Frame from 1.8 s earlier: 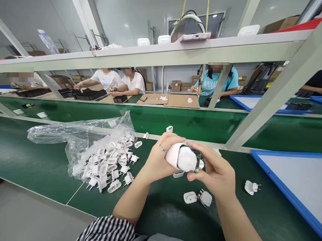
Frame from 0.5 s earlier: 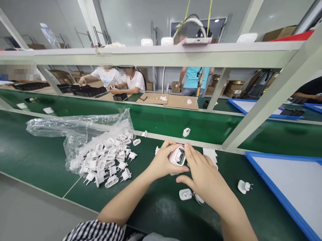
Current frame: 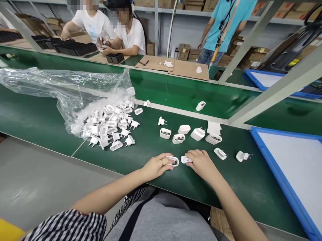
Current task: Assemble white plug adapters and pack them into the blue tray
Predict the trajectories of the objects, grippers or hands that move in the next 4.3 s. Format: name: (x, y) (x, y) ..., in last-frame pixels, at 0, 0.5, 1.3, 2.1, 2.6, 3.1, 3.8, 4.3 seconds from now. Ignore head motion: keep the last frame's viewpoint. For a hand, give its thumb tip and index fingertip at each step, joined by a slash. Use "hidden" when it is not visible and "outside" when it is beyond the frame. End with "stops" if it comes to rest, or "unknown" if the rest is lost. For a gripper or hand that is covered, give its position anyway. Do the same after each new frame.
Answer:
white two-pin plug cap: (186, 159) (171, 162) (172, 161) (173, 162) (174, 163) (177, 159) (176, 159) (183, 157)
white adapter housing: (200, 106) (200, 106) (200, 106) (200, 106) (227, 121) (252, 135) (193, 146) (193, 146)
left hand: (172, 167)/(174, 164) (169, 166)/(171, 156) (167, 165)/(166, 163) (170, 168)/(175, 158) (165, 170)/(170, 161) (173, 168)/(173, 160) (176, 164)/(176, 156) (177, 162)/(176, 158)
right hand: (190, 161)/(185, 156) (173, 164)/(170, 159) (174, 165)/(173, 164) (255, 123)/(256, 127) unknown

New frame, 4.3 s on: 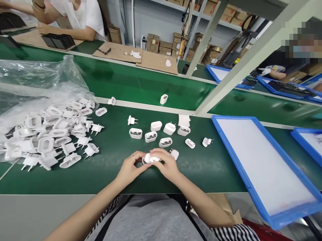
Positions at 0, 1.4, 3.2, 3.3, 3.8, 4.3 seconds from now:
white two-pin plug cap: (152, 158) (208, 146) (206, 147) stops
white adapter housing: (166, 143) (166, 143) (166, 143) (166, 143) (166, 145) (142, 148)
white adapter housing: (151, 137) (151, 137) (151, 137) (151, 137) (156, 139) (131, 144)
white adapter housing: (136, 133) (136, 133) (144, 136) (144, 136) (150, 133) (142, 135)
white adapter housing: (164, 99) (164, 99) hidden (187, 100) (161, 139) (138, 139)
left hand: (149, 164)/(148, 159) (94, 144)/(88, 160) (143, 139)/(148, 131) (144, 141)/(148, 129) (158, 156)/(159, 131) (134, 158)/(140, 130)
right hand: (151, 160)/(147, 157) (206, 144)/(208, 139) (189, 99)/(191, 98) (187, 105)/(190, 104) (163, 147)/(164, 132) (144, 158)/(138, 132)

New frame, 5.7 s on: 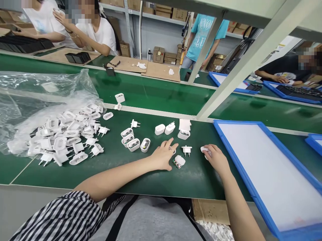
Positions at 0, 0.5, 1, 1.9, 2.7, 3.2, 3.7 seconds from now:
white adapter housing: (173, 151) (181, 149) stops
adapter circuit board: (179, 161) (189, 156) stops
white two-pin plug cap: (205, 151) (206, 151) (179, 148) (154, 150) (156, 154) stops
white two-pin plug cap: (199, 148) (203, 152) (208, 157) (208, 157) (208, 157) (212, 157) (219, 157)
white adapter housing: (145, 145) (145, 145) (147, 143) (154, 153) (156, 156) stops
white adapter housing: (120, 98) (120, 98) (120, 98) (120, 98) (120, 98) (171, 101) (168, 114)
left hand: (170, 169)/(178, 145) (179, 166)/(184, 147) (150, 149)/(146, 140) (150, 157)/(148, 151) (153, 158)/(153, 154) (172, 105)/(168, 99) (168, 122)/(170, 115)
right hand: (205, 150)/(202, 148) (206, 151)/(205, 149) (175, 149)/(177, 143) (153, 154)/(150, 149) (182, 154)/(180, 144) (207, 159)/(209, 156) (218, 155)/(217, 154)

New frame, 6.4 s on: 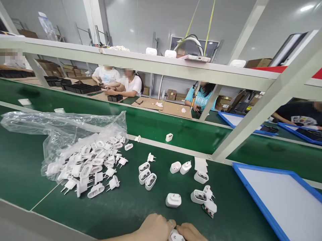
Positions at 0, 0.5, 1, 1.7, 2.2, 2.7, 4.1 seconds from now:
white two-pin plug cap: (176, 236) (176, 234) (177, 231) (175, 212) stops
white adapter housing: (150, 181) (150, 181) (150, 181) (150, 181) (152, 181) (154, 183) outside
white adapter housing: (174, 238) (175, 236) (176, 234) (174, 215) stops
white adapter housing: (169, 137) (169, 137) (169, 137) (169, 137) (169, 137) (198, 147) (196, 225)
white two-pin plug cap: (114, 183) (114, 183) (114, 183) (142, 203) (206, 175) hidden (164, 240)
left hand: (168, 234)/(169, 230) (176, 224)/(173, 236) (159, 234)/(160, 225) (143, 198)/(147, 195) (151, 186)/(149, 176) (150, 187)/(153, 181) outside/(165, 229)

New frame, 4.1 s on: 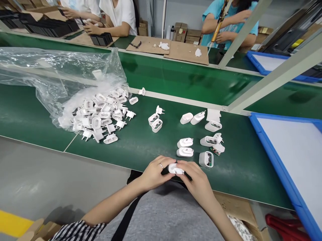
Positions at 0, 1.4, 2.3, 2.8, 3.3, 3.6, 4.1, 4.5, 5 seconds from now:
white adapter housing: (157, 125) (157, 125) (157, 125) (155, 125) (164, 139) (165, 138) (166, 139) stops
white two-pin plug cap: hidden (106, 140) (181, 164) (201, 150) (166, 135) stops
left hand: (174, 172)/(177, 163) (145, 157)/(150, 146) (178, 162)/(179, 163) (157, 130)/(151, 123) (165, 140)/(164, 133) (165, 139)/(163, 131) (165, 139)/(162, 138) (163, 140)/(162, 139) (164, 142)/(161, 139)
right hand: (181, 172)/(175, 166) (178, 168)/(175, 162) (184, 166)/(185, 159) (199, 154)/(197, 148) (170, 134)/(163, 132) (169, 135)/(163, 134) (169, 136)/(169, 137) (171, 136)/(169, 137) (171, 137)/(170, 139)

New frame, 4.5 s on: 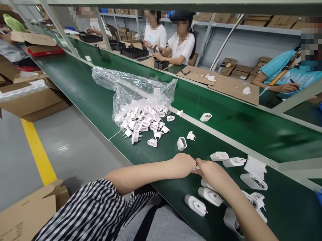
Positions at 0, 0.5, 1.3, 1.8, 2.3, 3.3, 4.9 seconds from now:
white adapter housing: (206, 117) (206, 117) (206, 117) (206, 117) (206, 117) (206, 117) outside
white adapter housing: hidden hidden hidden (185, 102) (185, 102) (185, 102) (190, 142)
white two-pin plug cap: (152, 143) (152, 143) (159, 144) (195, 139) (188, 143) stops
left hand: (191, 169)/(189, 168) (192, 172)/(188, 167) (161, 143)/(161, 142) (186, 146)/(182, 136) (186, 149)/(186, 139) (181, 149)/(183, 144) (171, 140)/(174, 135)
right hand: (201, 169)/(197, 169) (200, 170)/(198, 172) (201, 158)/(196, 144) (198, 143)/(196, 139) (190, 145)/(186, 143) (189, 148)/(186, 147) outside

